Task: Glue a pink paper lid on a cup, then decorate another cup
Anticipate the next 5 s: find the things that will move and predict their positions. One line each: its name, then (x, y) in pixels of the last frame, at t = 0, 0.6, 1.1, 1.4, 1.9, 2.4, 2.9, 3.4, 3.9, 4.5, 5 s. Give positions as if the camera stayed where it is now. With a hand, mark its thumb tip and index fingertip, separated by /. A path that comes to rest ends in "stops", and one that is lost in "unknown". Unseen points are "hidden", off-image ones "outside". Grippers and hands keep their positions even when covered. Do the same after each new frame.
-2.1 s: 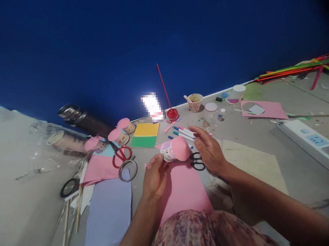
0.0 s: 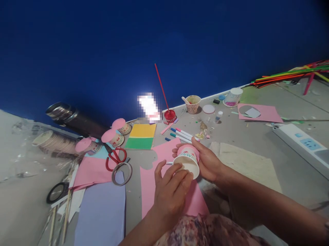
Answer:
printed paper cup: (187, 163) (186, 162) (186, 163) (186, 163) (186, 163) (186, 163) (185, 161) (165, 153) (164, 154) (166, 154) (160, 156)
pink paper circle lid: (189, 150) (188, 150) (188, 149) (188, 150) (188, 150) (187, 150) (188, 149) (178, 153) (177, 153) (178, 152) (169, 156)
left hand: (185, 177)/(193, 177) (185, 177)/(193, 177) (185, 178)/(193, 177) (185, 178)/(193, 178) (185, 177)/(193, 178) (186, 176)/(194, 177) (184, 175)/(192, 176) (161, 167)/(165, 168) (157, 165)/(160, 164) (157, 164)/(159, 162) (159, 160)/(157, 159)
right hand: (189, 137)/(177, 144) (188, 137)/(178, 145) (188, 137)/(176, 144) (188, 138)/(176, 145) (188, 138)/(175, 145) (188, 138)/(175, 146) (189, 136)/(175, 143) (184, 147)/(178, 148) (179, 158)/(174, 150) (179, 154)/(176, 146) (183, 149)/(180, 144)

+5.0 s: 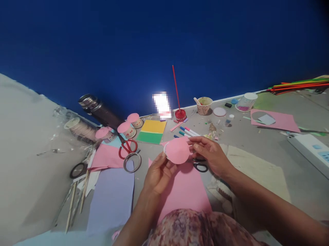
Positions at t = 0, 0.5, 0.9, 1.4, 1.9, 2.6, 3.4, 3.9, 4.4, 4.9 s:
printed paper cup: (169, 150) (172, 154) (182, 161) (177, 157) (179, 162) hidden hidden hidden hidden hidden
pink paper circle lid: (178, 150) (182, 154) (193, 168) (173, 148) (177, 152) (187, 158) (186, 156) (187, 159) (184, 156) (185, 154)
left hand: (168, 153)/(166, 152) (169, 157)/(168, 158) (178, 161)/(178, 161) (169, 158)/(171, 152) (174, 161)/(173, 153) (168, 157)/(167, 168) (165, 157)/(163, 157) (189, 163)/(193, 157) stops
right hand: (192, 145)/(189, 141) (196, 144)/(194, 139) (192, 155)/(188, 155) (187, 164)/(185, 139) (188, 152)/(191, 156) (188, 152)/(192, 155) (188, 151)/(192, 157) (187, 151)/(190, 156) (187, 150)/(192, 156) (188, 149)/(191, 155)

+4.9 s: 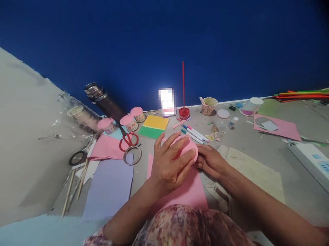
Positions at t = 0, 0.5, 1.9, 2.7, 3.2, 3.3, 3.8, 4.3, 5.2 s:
printed paper cup: hidden hidden hidden hidden hidden hidden (194, 157) (195, 156) (186, 144)
pink paper circle lid: (188, 150) (188, 150) (188, 155) (189, 151) (188, 151) (187, 151) (184, 148) (186, 147) (184, 133)
left hand: (190, 159)/(198, 154) (193, 164)/(199, 157) (197, 165)/(193, 143) (184, 159)/(179, 137) (176, 150)/(175, 137) (178, 152)/(177, 136) (190, 156)/(193, 151) (193, 160)/(197, 150) (179, 154)/(171, 137)
right hand: (191, 145)/(193, 152) (191, 146)/(195, 153) (191, 148)/(193, 154) (192, 147)/(197, 153) (193, 145)/(197, 152) (192, 145)/(196, 153) (191, 146)/(194, 153) (191, 146)/(195, 151) (192, 138)/(191, 140)

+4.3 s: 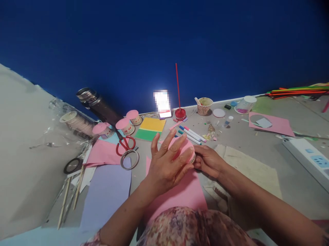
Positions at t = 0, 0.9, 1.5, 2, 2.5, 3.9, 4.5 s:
printed paper cup: (192, 157) (182, 146) (168, 137) (164, 143) (165, 150) (161, 145) (159, 143)
pink paper circle lid: (182, 149) (180, 135) (172, 128) (171, 132) (173, 139) stops
left hand: (190, 163)/(193, 151) (176, 157)/(167, 140) (166, 144)/(166, 144) (163, 144)/(162, 145) (165, 147)/(168, 143) (163, 144)/(164, 144) (162, 143)/(165, 145)
right hand: (187, 147)/(191, 153) (188, 139)/(188, 141) (175, 136)/(176, 139) (185, 123)/(186, 122) (173, 142)/(167, 129) (178, 128)/(179, 133) (176, 132)/(182, 137)

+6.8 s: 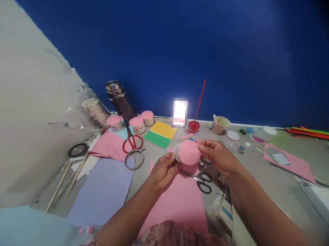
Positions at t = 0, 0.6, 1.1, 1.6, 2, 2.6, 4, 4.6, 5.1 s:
pink paper circle lid: (189, 152) (194, 155) (197, 149) (179, 151) (178, 152) (178, 154) stops
left hand: (177, 155)/(178, 155) (179, 155)/(179, 160) (170, 154)/(170, 151) (177, 152)/(170, 160) (175, 150)/(169, 157) (172, 149)/(168, 154) (173, 144)/(170, 152) stops
right hand: (196, 145)/(198, 151) (197, 145)/(203, 148) (201, 141)/(204, 143) (182, 141)/(185, 143) (181, 145)/(184, 146) (181, 146)/(184, 148) (182, 145)/(181, 148) (183, 146)/(178, 143) (174, 160)/(174, 148)

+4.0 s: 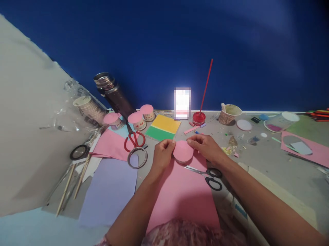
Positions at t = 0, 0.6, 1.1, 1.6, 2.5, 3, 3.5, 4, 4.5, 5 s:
left hand: (177, 140)/(174, 149) (179, 142)/(176, 149) (178, 143)/(175, 150) (178, 143)/(175, 150) (181, 143)/(176, 149) (179, 142)/(176, 149) (187, 156)/(181, 142) (186, 156)/(181, 142) (175, 156)/(175, 144) (177, 158)/(178, 145)
right hand: (187, 141)/(186, 143) (188, 142)/(182, 138) (180, 157)/(178, 144) (180, 157)/(177, 145) (190, 148)/(186, 136) (189, 148)/(185, 137) (186, 157)/(183, 139) (186, 155)/(181, 138) (187, 159)/(185, 142) (188, 157)/(184, 144)

